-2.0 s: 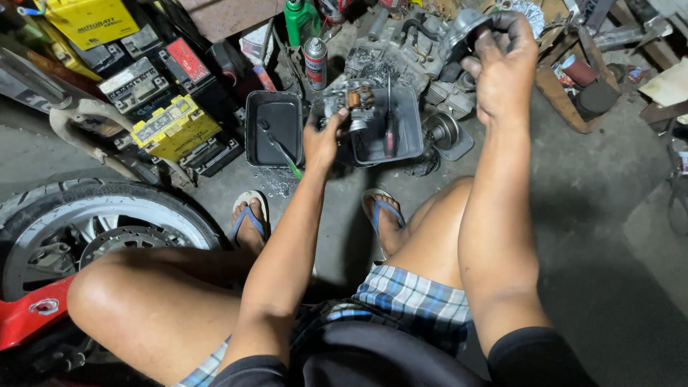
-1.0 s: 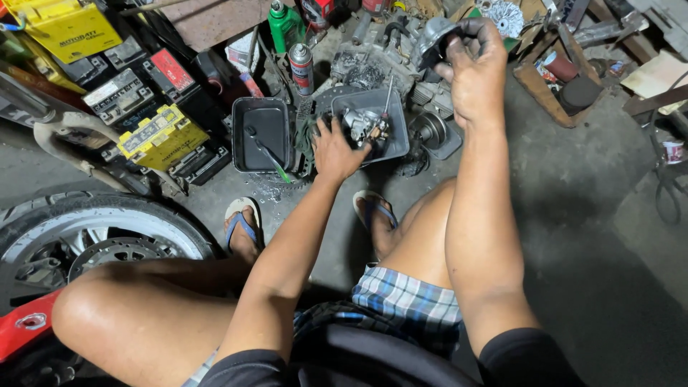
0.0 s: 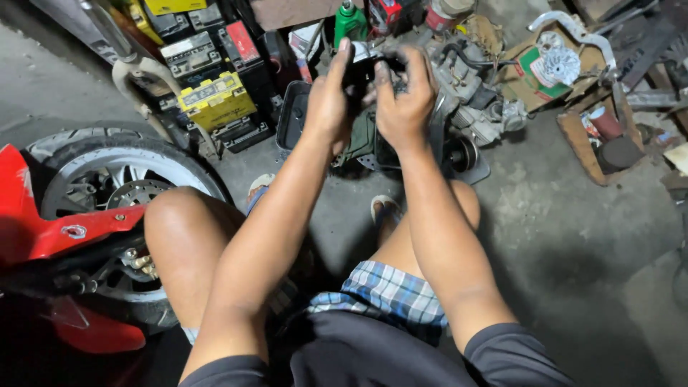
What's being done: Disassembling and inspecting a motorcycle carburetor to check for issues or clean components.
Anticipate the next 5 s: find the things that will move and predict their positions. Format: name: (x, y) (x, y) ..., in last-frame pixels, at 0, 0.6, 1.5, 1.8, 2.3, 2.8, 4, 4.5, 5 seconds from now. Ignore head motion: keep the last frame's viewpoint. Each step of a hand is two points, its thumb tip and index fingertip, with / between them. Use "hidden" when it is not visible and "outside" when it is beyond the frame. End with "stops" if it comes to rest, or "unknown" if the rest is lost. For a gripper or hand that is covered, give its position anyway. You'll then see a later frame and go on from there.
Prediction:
silver carburetor top cover: (365, 65) (305, 59) (287, 76) (271, 81) (259, 89) (249, 76) (229, 44) (231, 42) (230, 38)
green-handled cleaning brush: (309, 144) (309, 144) (309, 144) (309, 144) (311, 140) (311, 134) (331, 87) (302, 76) (300, 76)
left hand: (341, 47)/(370, 63) (313, 79)/(302, 28) (282, 72)/(274, 63) (265, 78)/(264, 75) (252, 84)/(257, 88) (237, 73)/(252, 78) (194, 47)/(233, 55) (203, 43)/(239, 41) (205, 39)/(237, 42)
right hand: (381, 67)/(390, 52) (328, 71)/(333, 52) (300, 93)/(307, 89) (308, 126)/(312, 113) (312, 151)/(323, 129) (314, 150)/(322, 142) (330, 98)/(337, 92) (297, 88)/(300, 70) (291, 89)/(296, 70)

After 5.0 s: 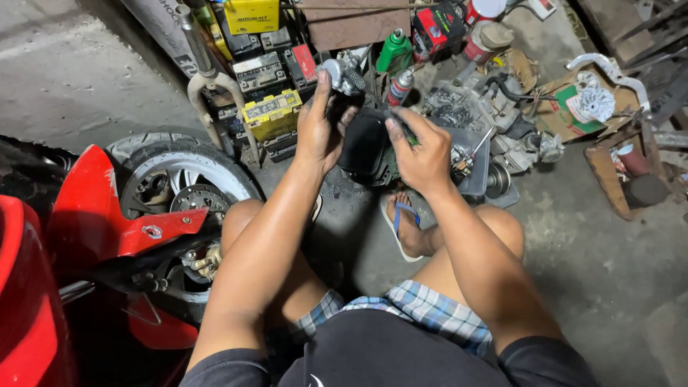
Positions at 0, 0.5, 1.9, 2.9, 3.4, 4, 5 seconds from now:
green-handled cleaning brush: (384, 108) (387, 107) (386, 104) (394, 96) (392, 94) (395, 94) (386, 103)
left hand: (321, 78)/(342, 80) (316, 80)/(341, 79) (311, 78)/(337, 70) (324, 82)/(343, 76) (336, 86)/(334, 77) (337, 88)/(331, 76) (361, 102)/(331, 62)
right hand: (390, 126)/(396, 110) (394, 125)/(401, 111) (395, 121)/(399, 106) (401, 115)/(405, 98) (400, 113)/(405, 98) (403, 113)/(408, 99) (398, 119)/(402, 104)

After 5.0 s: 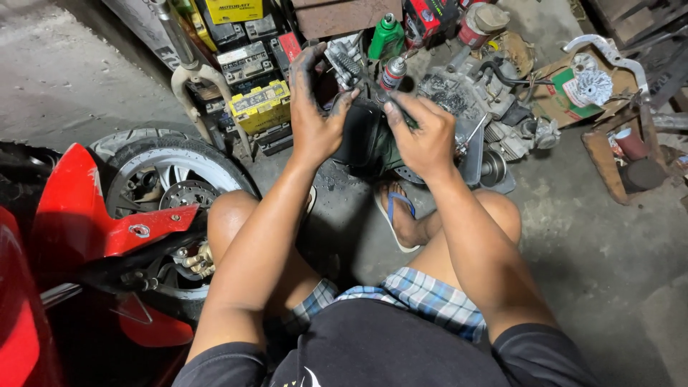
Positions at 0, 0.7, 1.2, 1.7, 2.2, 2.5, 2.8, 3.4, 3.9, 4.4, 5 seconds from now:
silver carburetor top cover: (340, 67) (339, 65) (329, 60) (327, 64) (328, 63) (346, 72) (344, 70) (339, 67) (328, 61) (325, 59) (344, 58)
green-handled cleaning brush: (376, 91) (380, 90) (379, 92) (381, 88) (384, 87) (390, 80) (390, 79) (379, 91) (379, 94) (383, 93) (374, 127)
left hand: (351, 92)/(319, 49) (349, 90)/(318, 47) (346, 81)/(307, 42) (345, 85)/(306, 45) (343, 85)/(306, 46) (357, 98)/(329, 55) (356, 97)/(325, 54) (352, 92)/(323, 48) (344, 87)/(311, 45) (340, 82)/(306, 46) (347, 72)/(330, 45)
right hand: (390, 109)/(394, 93) (395, 111)/(397, 95) (392, 112)/(395, 96) (394, 106)/(399, 91) (395, 104)/(400, 91) (399, 100)/(405, 86) (403, 100)/(408, 86) (393, 110)/(396, 96) (394, 114)/(397, 99) (397, 110)/(400, 95) (387, 137)/(385, 132)

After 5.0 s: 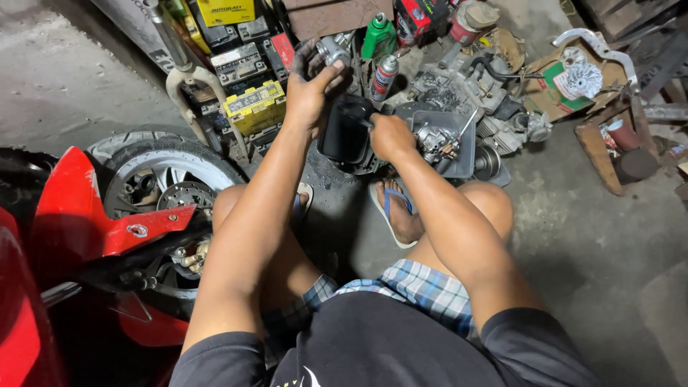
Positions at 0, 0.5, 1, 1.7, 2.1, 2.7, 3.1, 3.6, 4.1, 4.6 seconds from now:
silver carburetor top cover: (332, 54) (340, 46) (335, 39) (330, 40) (331, 43) (332, 42) (333, 42) (336, 42) (337, 43) (341, 46)
green-handled cleaning brush: (365, 123) (371, 120) (380, 59) (368, 64) (369, 62) (378, 61) (376, 59) (381, 61) (383, 58) (386, 54)
left hand: (335, 67)/(318, 41) (331, 50)/(327, 32) (326, 43)/(317, 33) (315, 44)/(318, 39) (326, 47)/(324, 40) (325, 50)/(317, 37) (347, 60)/(320, 29) (349, 65)/(319, 24) (351, 67)/(321, 27) (358, 69)/(325, 26)
right hand: (378, 132)/(377, 127) (389, 136)/(386, 132) (390, 77)/(394, 72) (378, 80)/(384, 71) (379, 79)/(389, 71) (388, 79)/(392, 70) (386, 78)/(392, 70) (392, 78)/(397, 71) (395, 76)/(402, 69) (398, 73)/(406, 65)

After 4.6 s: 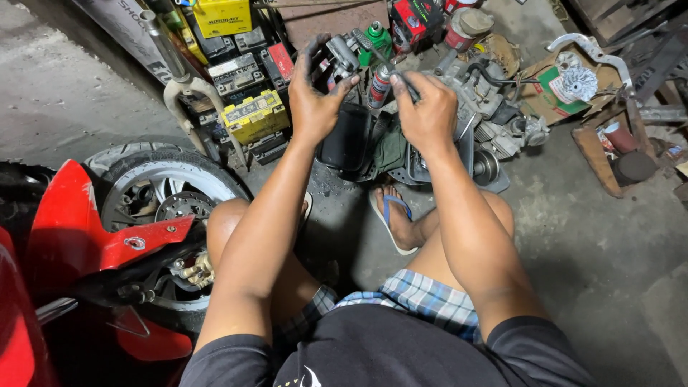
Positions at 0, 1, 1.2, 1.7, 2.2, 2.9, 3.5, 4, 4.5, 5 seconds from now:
silver carburetor top cover: (341, 57) (345, 62) (346, 62) (346, 61) (347, 61) (347, 60) (343, 58) (328, 49) (329, 49) (335, 49)
left hand: (357, 80)/(325, 38) (351, 88)/(332, 44) (355, 87)/(331, 44) (353, 86)/(330, 42) (357, 86)/(332, 44) (360, 84)/(330, 39) (358, 82)/(328, 39) (344, 72)/(308, 33) (344, 71)/(309, 37) (350, 72)/(316, 37)

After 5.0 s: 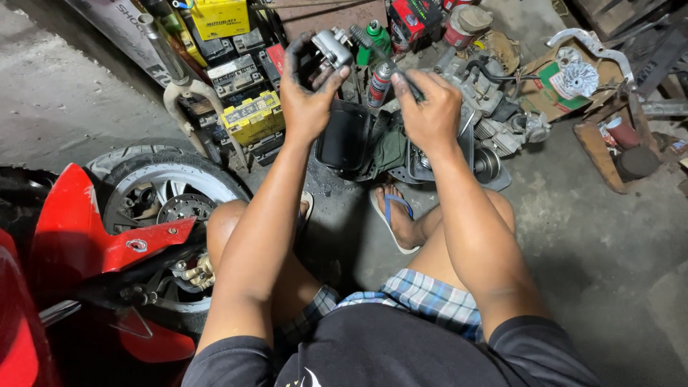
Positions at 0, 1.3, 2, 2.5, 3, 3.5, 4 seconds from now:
silver carburetor top cover: (331, 49) (342, 57) (344, 57) (332, 53) (328, 55) stops
left hand: (347, 72)/(311, 37) (350, 84)/(325, 43) (347, 86)/(330, 43) (336, 69)/(315, 42) (303, 53)/(329, 55) (303, 52)/(330, 51) (295, 52)/(329, 48)
right hand: (397, 79)/(403, 72) (398, 79)/(407, 72) (401, 85)/(407, 77) (404, 80)/(411, 74) (394, 81)/(400, 74) (384, 85)/(391, 78) (394, 77)/(403, 69)

